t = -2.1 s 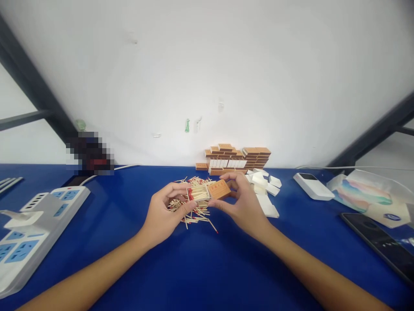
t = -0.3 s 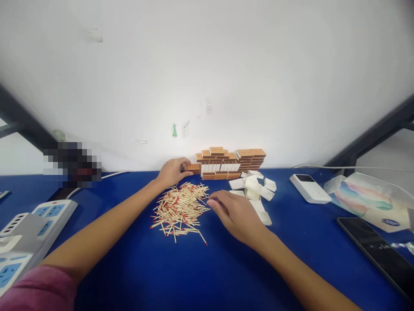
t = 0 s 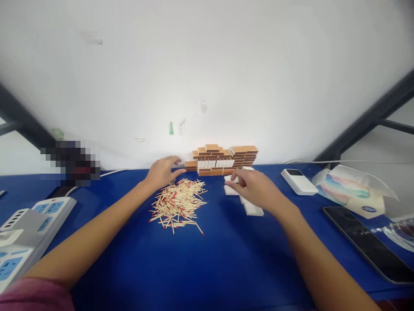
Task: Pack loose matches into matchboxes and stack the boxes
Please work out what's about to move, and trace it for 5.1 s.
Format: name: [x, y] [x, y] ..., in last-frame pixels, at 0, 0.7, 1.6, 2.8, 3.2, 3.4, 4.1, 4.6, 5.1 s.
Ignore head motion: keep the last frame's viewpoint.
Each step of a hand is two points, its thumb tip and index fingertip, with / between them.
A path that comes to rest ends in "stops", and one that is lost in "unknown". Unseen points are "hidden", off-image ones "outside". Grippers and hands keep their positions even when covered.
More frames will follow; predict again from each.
white matchbox tray: [254, 209] [277, 251] [168, 203] [162, 191] [164, 193] [163, 194] [169, 201] [170, 205] [168, 201]
small bunch of red-tipped matches: hidden hidden hidden hidden hidden hidden [175, 197] [174, 203] [170, 204]
left hand: [187, 171]/[185, 163] [175, 227]/[176, 224] [169, 213]/[168, 193] [164, 200]/[162, 188] [164, 201]/[163, 190] [164, 201]/[163, 190] [172, 212]/[170, 198] [174, 216]/[171, 198] [171, 210]/[170, 196]
right hand: [224, 182]/[229, 186] [261, 239]/[264, 219] [164, 188]/[165, 180] [182, 200]/[187, 200] [184, 199]/[187, 199] [185, 199]/[187, 199] [175, 205]/[181, 202] [177, 207]/[180, 207] [176, 204]/[177, 206]

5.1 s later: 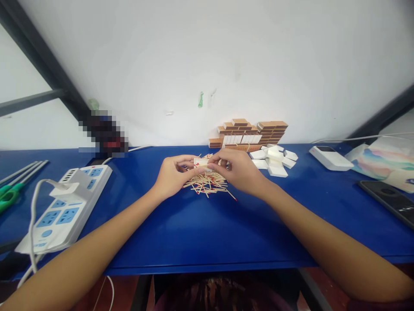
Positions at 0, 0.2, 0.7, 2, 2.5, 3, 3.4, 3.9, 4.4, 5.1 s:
white matchbox tray: [201, 163] [202, 164] [204, 166] [202, 165] [200, 161] [200, 162] [206, 172] [206, 173] [197, 158] [193, 152]
small bunch of red-tipped matches: [204, 165] [204, 165] [205, 166] [204, 167] [201, 163] [201, 164] [200, 163] [198, 161] [197, 160] [193, 155]
left hand: [206, 169]/[201, 160] [209, 172]/[203, 161] [208, 175]/[202, 164] [208, 172]/[202, 162] [203, 168]/[196, 156] [203, 171]/[198, 158] [213, 183]/[208, 168] [212, 185]/[207, 169] [198, 166]/[194, 154] [195, 164]/[189, 150]
right hand: [210, 164]/[211, 167] [210, 166]/[211, 167] [212, 166]/[213, 168] [210, 168]/[209, 170] [213, 165]/[216, 166] [213, 161]/[216, 163] [206, 177]/[209, 181] [208, 168]/[212, 170] [226, 152]/[227, 155] [211, 172]/[213, 171]

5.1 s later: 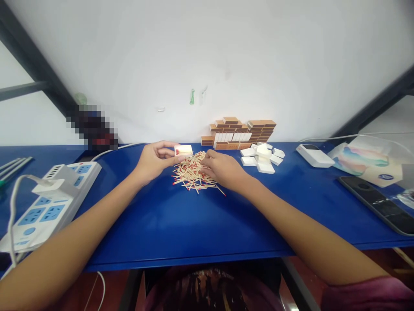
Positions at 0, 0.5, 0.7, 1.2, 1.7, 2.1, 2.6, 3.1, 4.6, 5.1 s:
white matchbox tray: [184, 150] [187, 155] [187, 156] [195, 169] [194, 169] [195, 170] [196, 170] [195, 164] [189, 156] [189, 156]
left hand: [185, 161]/[180, 148] [188, 163]/[183, 151] [189, 164]/[184, 153] [199, 179]/[195, 164] [200, 177]/[197, 163] [201, 176]/[198, 163] [200, 175]/[196, 164] [199, 172]/[194, 160] [193, 166]/[187, 155] [193, 165]/[186, 155]
right hand: [201, 170]/[204, 169] [204, 167]/[203, 169] [206, 165]/[209, 169] [197, 165]/[198, 168] [197, 169]/[196, 168] [198, 167]/[199, 167] [202, 168]/[205, 171] [203, 162]/[205, 165] [224, 185]/[225, 187] [227, 189]/[230, 191]

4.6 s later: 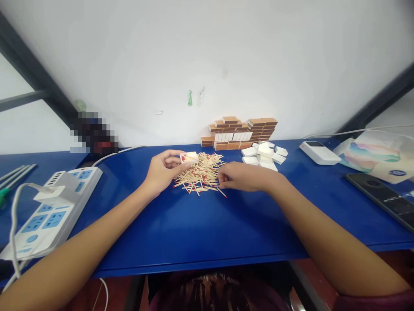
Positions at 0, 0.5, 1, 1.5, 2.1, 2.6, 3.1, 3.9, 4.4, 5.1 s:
white matchbox tray: [189, 158] [189, 158] [198, 171] [196, 171] [183, 153] [184, 154] [185, 156] [187, 158] [188, 158] [193, 167]
small bunch of red-tipped matches: hidden hidden hidden hidden hidden hidden [209, 188] [202, 190] [203, 189] [212, 162]
left hand: [193, 168]/[187, 158] [193, 167]/[186, 157] [200, 181]/[197, 166] [201, 179]/[196, 166] [187, 161]/[179, 150] [188, 161]/[181, 152] [189, 162]/[182, 153] [192, 165]/[184, 155] [191, 165]/[184, 155] [197, 175]/[192, 163]
right hand: [226, 186]/[227, 189] [229, 190]/[232, 193] [212, 168]/[214, 170] [205, 171]/[206, 174] [224, 200]/[221, 197] [224, 195]/[227, 194] [209, 192]/[214, 188] [203, 190]/[208, 192] [204, 189]/[208, 191] [216, 161]/[217, 163]

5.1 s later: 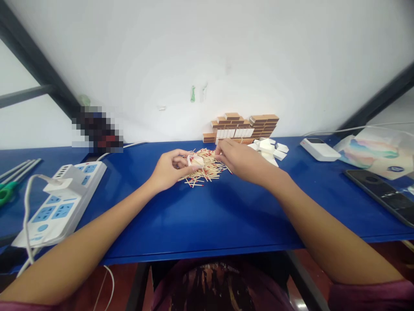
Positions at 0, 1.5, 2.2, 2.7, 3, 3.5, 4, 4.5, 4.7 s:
small bunch of red-tipped matches: [214, 156] [203, 164] stops
left hand: [199, 169]/[194, 158] [204, 177]/[200, 163] [204, 177]/[200, 164] [204, 175]/[200, 163] [203, 175]/[198, 163] [204, 175]/[199, 163] [204, 174]/[198, 162] [204, 175]/[199, 164] [205, 177]/[201, 165]
right hand: [218, 155]/[219, 158] [209, 165]/[211, 164] [208, 164]/[209, 166] [206, 166]/[212, 168] [207, 164]/[214, 167] [208, 167]/[211, 170] stops

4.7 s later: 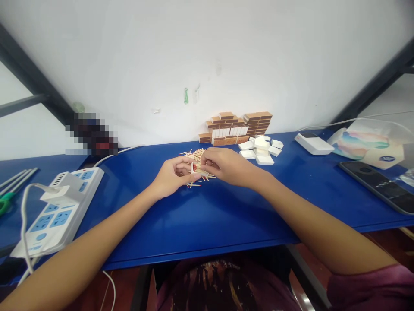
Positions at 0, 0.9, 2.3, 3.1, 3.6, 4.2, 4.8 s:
right hand: [204, 167]/[206, 169] [205, 167]/[209, 170] [204, 169]/[213, 173] [203, 169]/[212, 175] [203, 168]/[212, 173] [203, 167]/[211, 169] [204, 165]/[210, 168]

